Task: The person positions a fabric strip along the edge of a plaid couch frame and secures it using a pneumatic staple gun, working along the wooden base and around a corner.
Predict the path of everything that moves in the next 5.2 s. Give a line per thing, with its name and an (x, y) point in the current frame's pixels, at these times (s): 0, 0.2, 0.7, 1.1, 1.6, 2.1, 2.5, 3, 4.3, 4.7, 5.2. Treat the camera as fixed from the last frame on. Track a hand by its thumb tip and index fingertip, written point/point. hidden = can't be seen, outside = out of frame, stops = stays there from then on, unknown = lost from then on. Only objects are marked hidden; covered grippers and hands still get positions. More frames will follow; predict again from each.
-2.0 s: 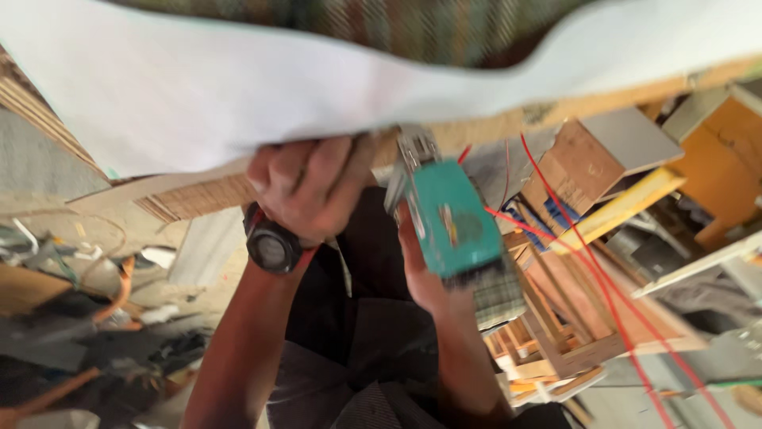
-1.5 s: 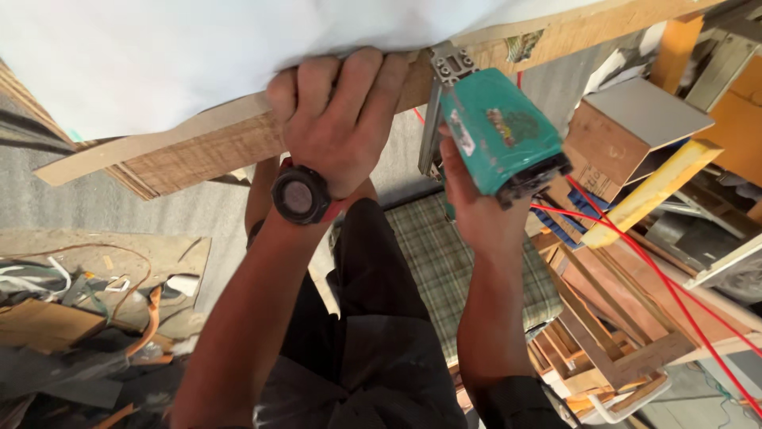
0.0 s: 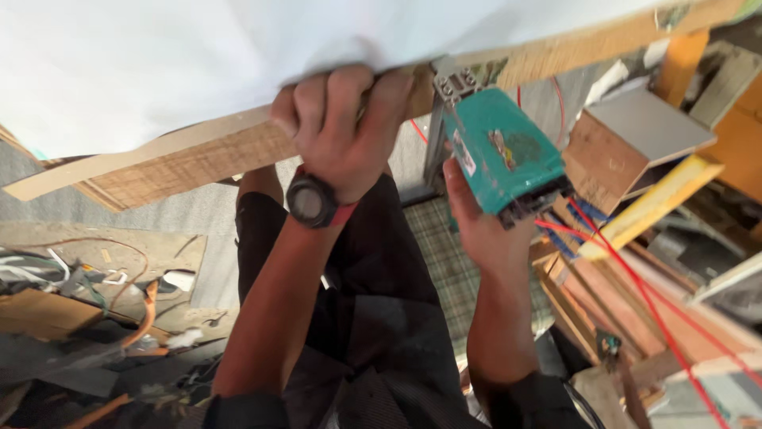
teal pneumatic staple gun: (502, 149) (487, 170) (467, 173) (514, 165) (496, 176) (481, 115) (506, 125) (490, 107) (472, 86) (559, 47) (504, 149)
plaid fabric strip with white backing: (381, 30) (414, 29) (428, 31) outside outside outside outside outside outside outside outside
thin cardboard tack strip: (202, 133) (215, 118) (217, 116) (220, 89) (229, 61) (229, 63) (241, 31) (232, 13) (209, 26) outside outside
left hand: (398, 92)/(398, 79) (413, 88)/(407, 82) (410, 77)/(406, 68) (431, 61)/(403, 52) (443, 47)/(414, 41) (427, 30)/(408, 28) (422, 9)/(392, 10) outside/(388, 0) outside/(363, 6) outside outside
right hand: (444, 173)/(459, 156) (436, 190)/(459, 163) (428, 188)/(439, 161) (462, 178)/(484, 148) (514, 175)/(490, 151) (454, 136)/(456, 112) (456, 148)/(465, 143) (437, 122)/(451, 92) (424, 91)/(435, 76) (492, 88)/(501, 71) (451, 158)/(478, 116)

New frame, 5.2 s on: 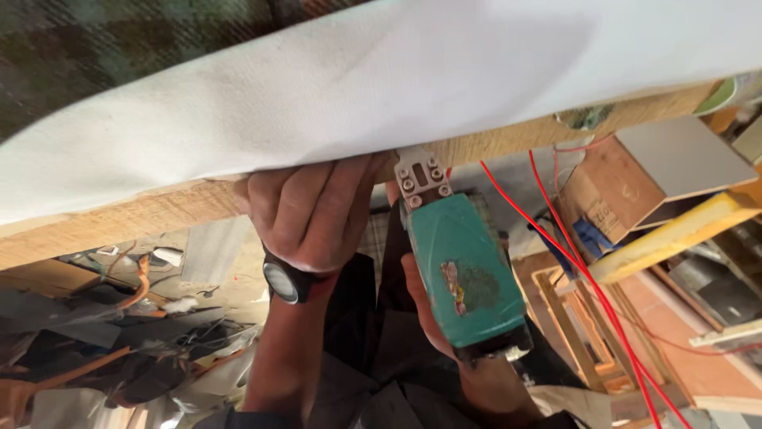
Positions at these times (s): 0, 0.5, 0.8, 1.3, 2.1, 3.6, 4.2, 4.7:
teal pneumatic staple gun: (462, 265) (438, 239) (474, 262) (469, 246) (466, 244) (477, 236) (521, 214) (551, 205)
plaid fabric strip with white backing: (333, 95) (303, 80) (303, 106) (299, 86) (282, 62) (313, 38) (308, 62) (318, 54)
left hand: (380, 162)/(363, 144) (356, 132)/(340, 121) (369, 137)/(330, 130) (387, 131)/(306, 141) (373, 114)/(281, 135) (429, 75)/(414, 112) (425, 70)/(404, 112) (408, 87)/(388, 117)
right hand: (412, 270)/(437, 230) (405, 249)/(427, 219) (419, 255)/(438, 224) (414, 244)/(434, 216) (416, 242)/(423, 213) (499, 208)/(465, 197) (480, 209)/(495, 185) (528, 198)/(509, 179)

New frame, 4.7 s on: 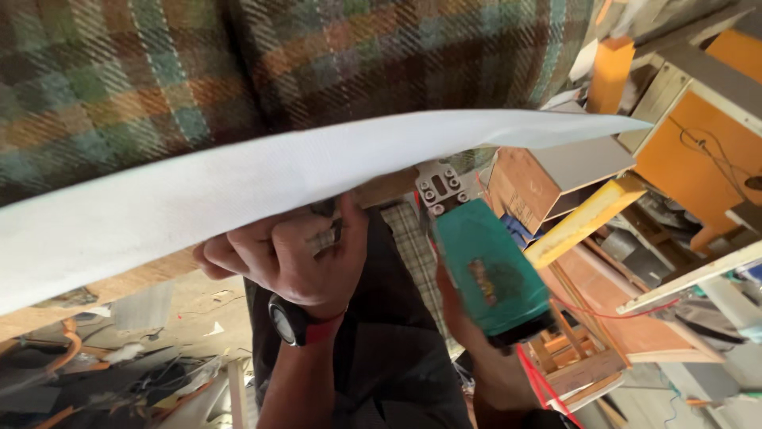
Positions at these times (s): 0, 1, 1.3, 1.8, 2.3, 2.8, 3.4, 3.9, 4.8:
teal pneumatic staple gun: (486, 265) (339, 279) (255, 278) (239, 250) (199, 255) (158, 256) (191, 230) (199, 239) (187, 247)
plaid fabric strip with white backing: (250, 181) (93, 150) (132, 114) outside outside outside outside outside outside
thin cardboard tack strip: hidden (144, 200) (131, 165) outside outside outside outside outside outside
left hand: (340, 192)/(319, 226) (92, 208)/(50, 219) (22, 191)/outside outside outside outside outside outside outside
right hand: (467, 256)/(449, 240) (361, 320)/(352, 265) (257, 311)/(254, 282) (234, 241)/(230, 222) (160, 265)/(162, 234) (118, 249)/(129, 226) (153, 233)/(160, 201) (202, 241)/(194, 210) (197, 240)/(180, 204)

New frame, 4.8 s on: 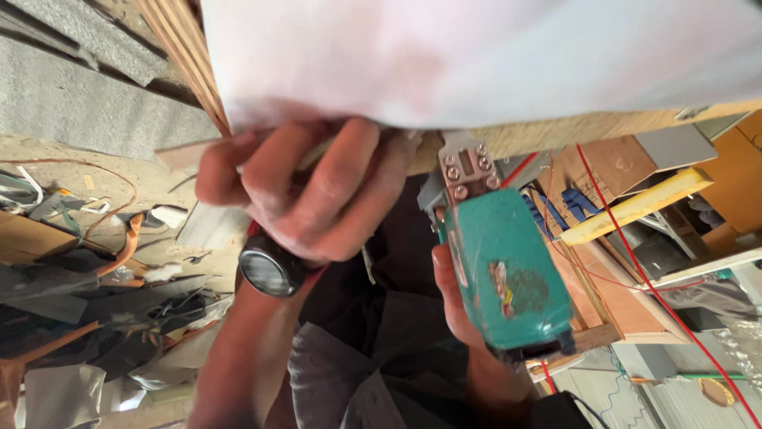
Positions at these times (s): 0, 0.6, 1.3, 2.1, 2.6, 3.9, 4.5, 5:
teal pneumatic staple gun: (505, 265) (483, 276) (529, 256) (554, 268) (516, 269) (499, 271) (517, 263) (489, 243)
plaid fabric strip with white backing: (512, 60) (536, 66) (587, 81) (564, 97) (566, 104) (680, 92) (680, 92) (608, 82)
thin cardboard tack strip: (185, 154) (187, 159) (201, 162) (208, 151) (223, 157) (585, 106) (494, 81) (554, 143)
left hand: (405, 149)/(402, 131) (430, 142)/(405, 135) (414, 148)/(424, 138) (412, 158)/(438, 131) (427, 165)/(439, 137) (402, 162)/(409, 107) (331, 137)/(283, 80) (349, 141)/(309, 167)
right hand: (517, 260)/(498, 217) (496, 252)/(471, 225) (468, 252)/(480, 218) (489, 261)/(506, 227) (471, 264)/(480, 222) (471, 282)/(491, 263) (465, 280)/(480, 258) (425, 266)/(442, 242)

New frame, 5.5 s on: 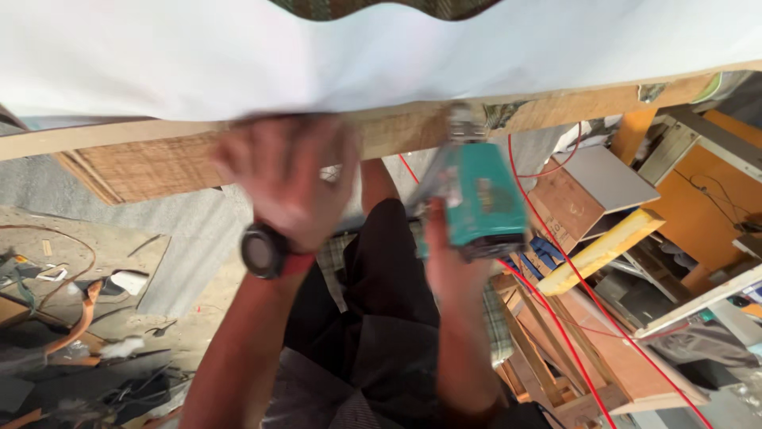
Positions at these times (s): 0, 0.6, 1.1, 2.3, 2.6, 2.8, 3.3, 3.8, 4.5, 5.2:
teal pneumatic staple gun: (482, 193) (454, 213) (451, 208) (486, 201) (509, 190) (528, 178) (580, 175) (591, 189) (495, 82) (546, 43)
plaid fabric strip with white backing: (417, 57) (348, 67) (318, 64) (365, 56) (336, 81) (324, 80) (338, 80) (350, 54) outside outside
thin cardboard tack strip: (393, 110) outside outside hidden hidden hidden hidden hidden hidden hidden
left hand: (353, 125)/(343, 122) (334, 112)/(325, 113) (141, 142)/(89, 86) (368, 98)/(355, 75) (441, 108)/(424, 83) (416, 93)/(420, 94) (493, 80)/(486, 73) (554, 79)/(554, 77) (755, 41)/outside (741, 27)/(754, 4)
right hand: (435, 204)/(452, 190) (450, 241)/(452, 206) (445, 231)/(450, 211) (489, 209)/(486, 193) (478, 212)/(495, 189) (488, 200)/(501, 193) (525, 194)/(536, 185) (535, 199)/(546, 189) (477, 102)/(494, 94) (686, 46)/(702, 35)

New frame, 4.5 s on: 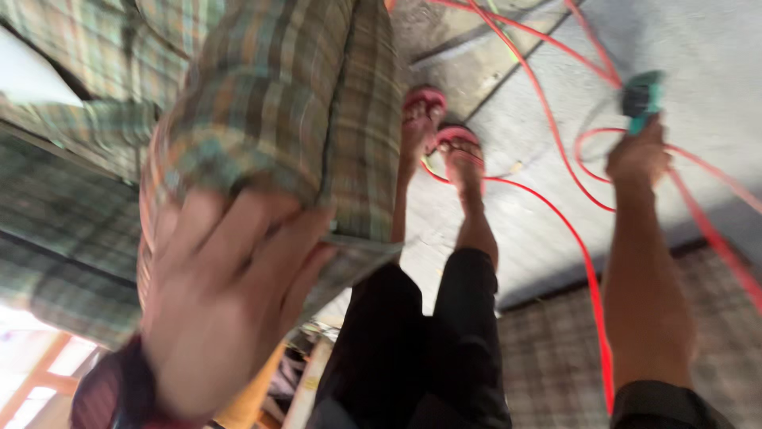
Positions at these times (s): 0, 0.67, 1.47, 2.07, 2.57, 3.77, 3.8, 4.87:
teal pneumatic staple gun: (641, 98) (536, 99) stops
plaid fabric strip with white backing: (369, 143) (346, 141) (330, 117) (306, 140) (306, 129) (330, 228) (337, 231) (349, 126)
left hand: (333, 250)/(333, 209) (299, 255)/(299, 223) (270, 241)/(279, 226) (279, 220)/(161, 152) (280, 215)/(172, 151) (305, 220)/(204, 156) (312, 218)/(213, 156) (315, 224)/(304, 215)
right hand: (631, 135)/(670, 102) (320, 265)/(331, 242) (307, 242)/(322, 225) (303, 237)/(308, 232) (308, 232)/(313, 219) (561, 247)/(555, 247) (619, 246)/(615, 251) (332, 238)/(340, 215)

